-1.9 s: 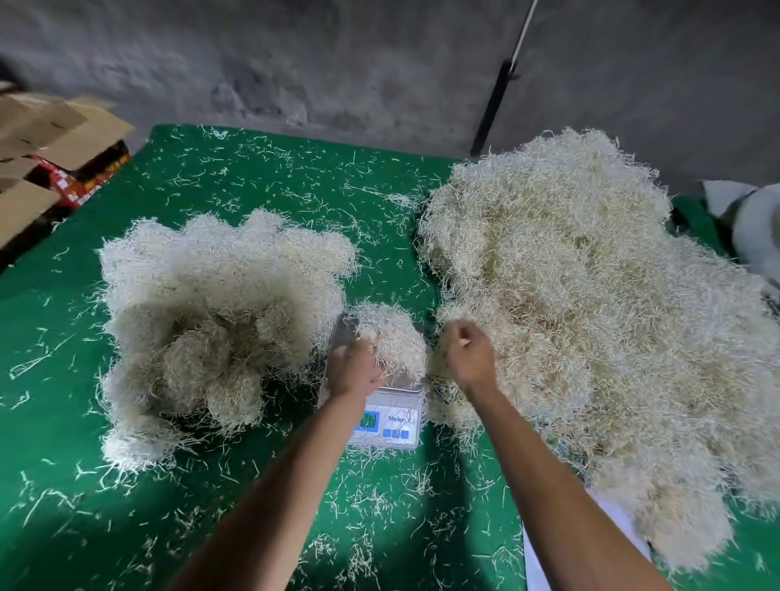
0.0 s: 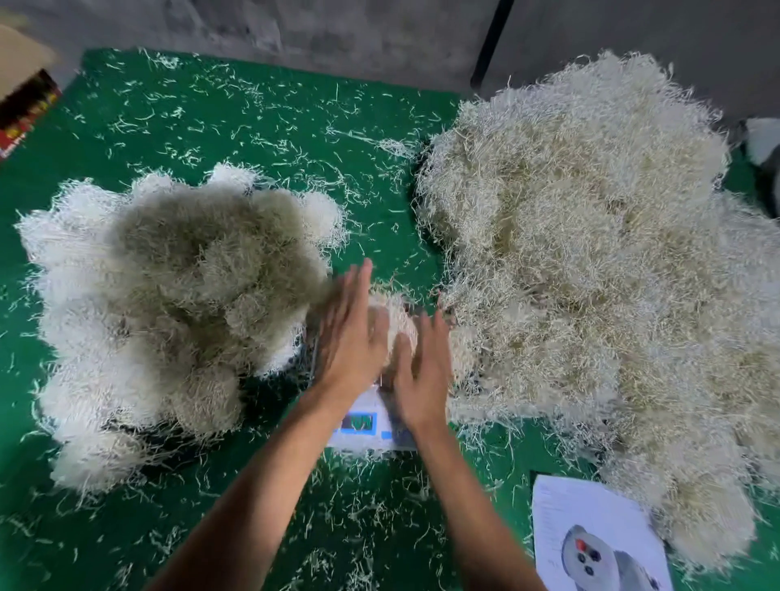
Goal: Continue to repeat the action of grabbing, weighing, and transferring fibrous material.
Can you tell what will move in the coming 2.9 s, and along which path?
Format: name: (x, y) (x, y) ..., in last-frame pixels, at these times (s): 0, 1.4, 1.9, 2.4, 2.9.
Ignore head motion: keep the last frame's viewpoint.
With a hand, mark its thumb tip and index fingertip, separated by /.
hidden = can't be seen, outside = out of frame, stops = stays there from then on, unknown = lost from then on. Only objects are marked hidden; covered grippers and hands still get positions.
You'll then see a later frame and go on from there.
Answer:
clump of pale shredded fibers: (392, 323) (257, 314) (255, 347) (221, 297) (260, 306)
left hand: (381, 312)/(362, 266) (231, 289)/(286, 312) (228, 340)/(270, 326) (155, 365)/(230, 342) (264, 341)/(328, 337)
right hand: (407, 335)/(425, 308) (245, 331)/(227, 318) (210, 338)/(215, 311) (190, 290)/(231, 291) (314, 283)/(296, 283)

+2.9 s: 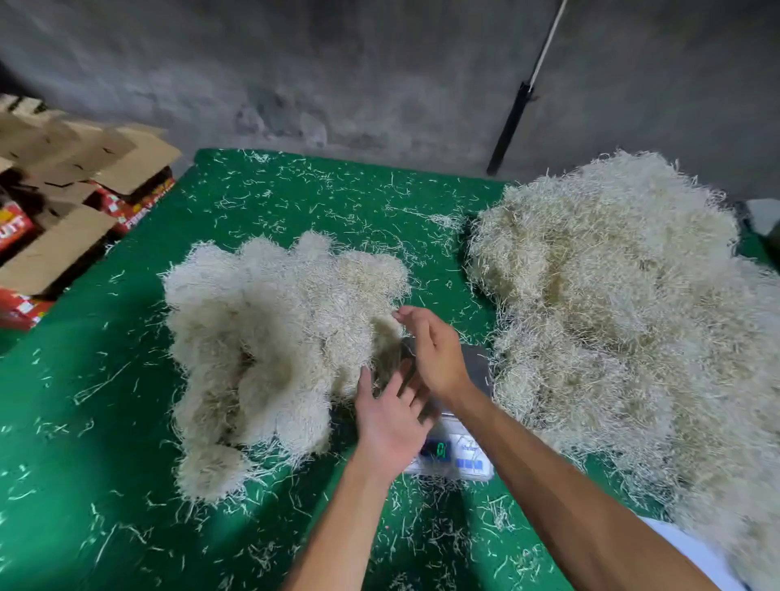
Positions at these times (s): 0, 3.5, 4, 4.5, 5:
clump of pale shredded fibers: hidden (475, 299) (471, 340) (450, 370) (445, 375)
left hand: (375, 362)/(420, 364) (468, 263)/(473, 276) (455, 326)/(408, 300) (423, 367)/(408, 356) (400, 415)/(392, 408)
right hand: (418, 316)/(398, 317) (493, 267)/(484, 269) (513, 327)/(518, 318) (496, 371)/(488, 382) (520, 406)/(511, 411)

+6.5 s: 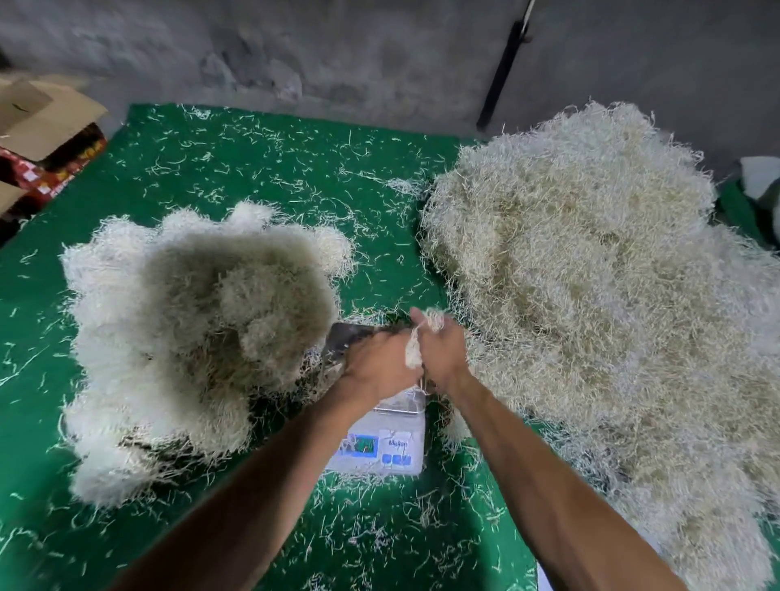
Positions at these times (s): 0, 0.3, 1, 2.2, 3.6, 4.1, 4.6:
clump of pale shredded fibers: (414, 347) (417, 336) (404, 354) (380, 349) (442, 388) (353, 361) (366, 358)
left hand: (419, 366)/(412, 332) (415, 345)/(408, 328) (405, 388)/(396, 337) (363, 342)/(341, 329) (435, 364)/(434, 401) (324, 339)/(328, 350) (317, 374)/(320, 370)
right hand: (414, 317)/(439, 317) (443, 286)/(447, 297) (458, 363)/(458, 345) (423, 333)/(416, 339) (508, 304)/(509, 319) (554, 280)/(540, 310) (476, 344)/(451, 361)

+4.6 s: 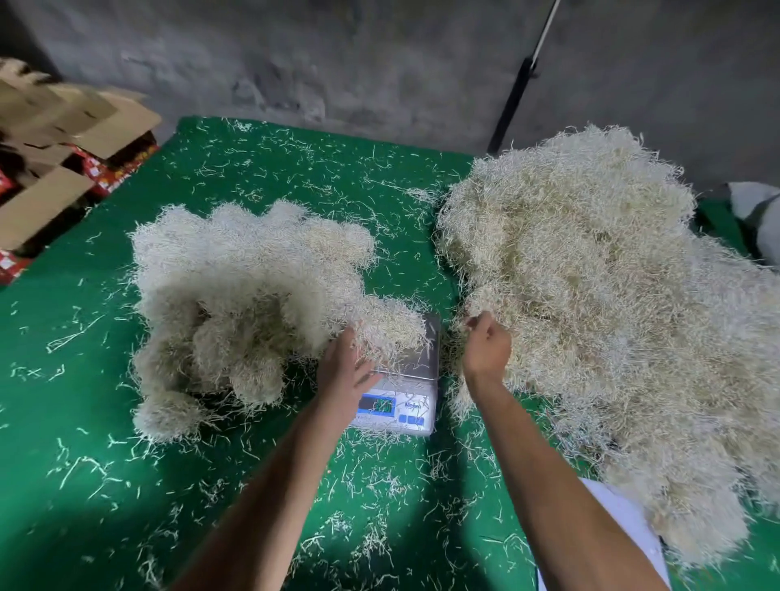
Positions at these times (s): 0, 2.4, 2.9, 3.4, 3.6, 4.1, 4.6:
clump of pale shredded fibers: (388, 329) hidden (374, 277) (307, 292) (307, 287) hidden hidden

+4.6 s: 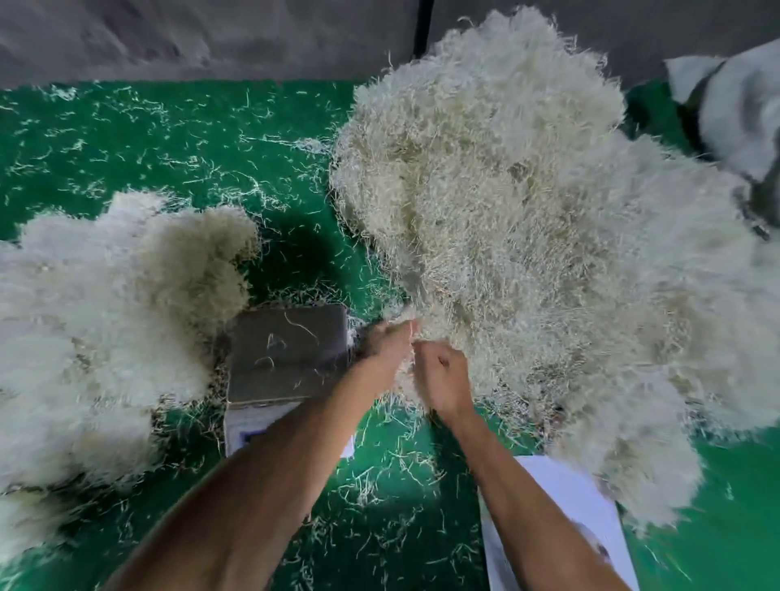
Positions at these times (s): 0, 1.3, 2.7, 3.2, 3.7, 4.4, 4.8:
clump of pale shredded fibers: hidden (470, 239) (413, 235) (417, 215) (432, 197) (448, 176) (453, 176)
left hand: (414, 316)/(390, 324) (497, 218)/(488, 204) (398, 239)/(375, 182) (454, 200)/(402, 150) (435, 172)/(367, 139) (428, 174)/(386, 152) (393, 151)/(342, 144)
right hand: (420, 343)/(415, 370) (525, 197)/(522, 188) (429, 264)/(445, 211) (458, 223)/(465, 176) (485, 200)/(495, 173) (521, 168)/(509, 138) (574, 196)/(560, 168)

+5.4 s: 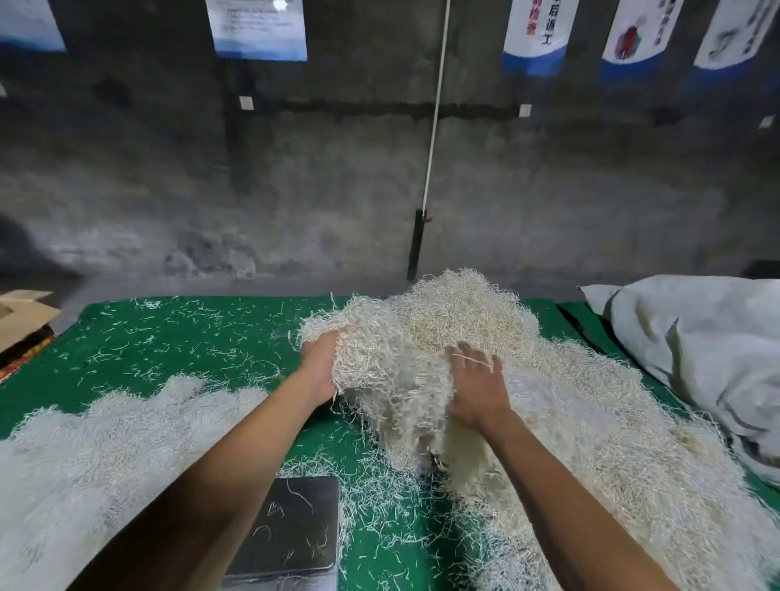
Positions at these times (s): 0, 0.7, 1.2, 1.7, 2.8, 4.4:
clump of pale shredded fibers: (369, 351) (356, 377) (300, 460) (279, 499) (279, 534) (295, 501)
left hand: (348, 336)/(343, 342) (361, 338)/(369, 352) (238, 458)/(235, 458) (220, 523)/(226, 482) outside (285, 551)/(293, 527)
right hand: (447, 403)/(448, 348) (358, 345)/(386, 335) (366, 462)/(385, 447) (324, 481)/(330, 497) outside (283, 564)/(293, 490)

